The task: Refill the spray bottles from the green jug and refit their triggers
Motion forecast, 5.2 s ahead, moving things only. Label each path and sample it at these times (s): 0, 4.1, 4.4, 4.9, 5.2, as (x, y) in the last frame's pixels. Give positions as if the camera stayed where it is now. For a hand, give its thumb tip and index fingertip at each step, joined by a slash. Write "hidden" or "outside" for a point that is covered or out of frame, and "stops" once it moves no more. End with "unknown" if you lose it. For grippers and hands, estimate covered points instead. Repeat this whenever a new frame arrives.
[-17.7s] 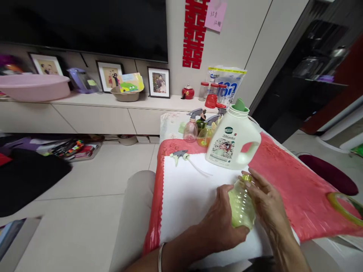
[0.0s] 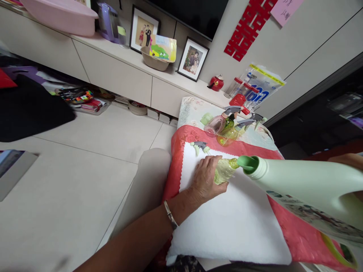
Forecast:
yellow-green translucent spray bottle: (225, 171) (224, 170) (220, 169) (215, 168) (213, 170)
pale green detergent jug: hidden hidden hidden (308, 162) (278, 154)

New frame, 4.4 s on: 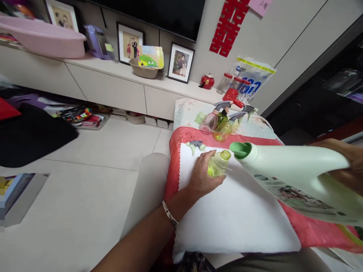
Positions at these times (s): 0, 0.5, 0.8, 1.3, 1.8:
yellow-green translucent spray bottle: (218, 164) (213, 164) (211, 166) (210, 167) (206, 166)
pale green detergent jug: hidden (302, 145) (274, 141) (259, 146) (258, 145)
left hand: (221, 176)/(216, 152) (226, 178)/(214, 152) (226, 172)/(215, 154) (211, 157)/(210, 152) unknown

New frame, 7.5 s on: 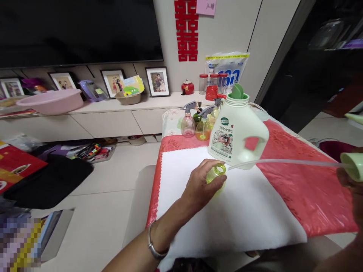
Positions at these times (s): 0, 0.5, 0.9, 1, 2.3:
yellow-green translucent spray bottle: (216, 177) (223, 178) (225, 179) (224, 178) (218, 176)
grey and pale green spray trigger with tube: hidden hidden hidden (261, 157) (228, 158)
left hand: (225, 177)/(226, 166) (233, 181)/(232, 168) (235, 182)/(234, 169) (235, 182)/(235, 169) (232, 182)/(225, 165)

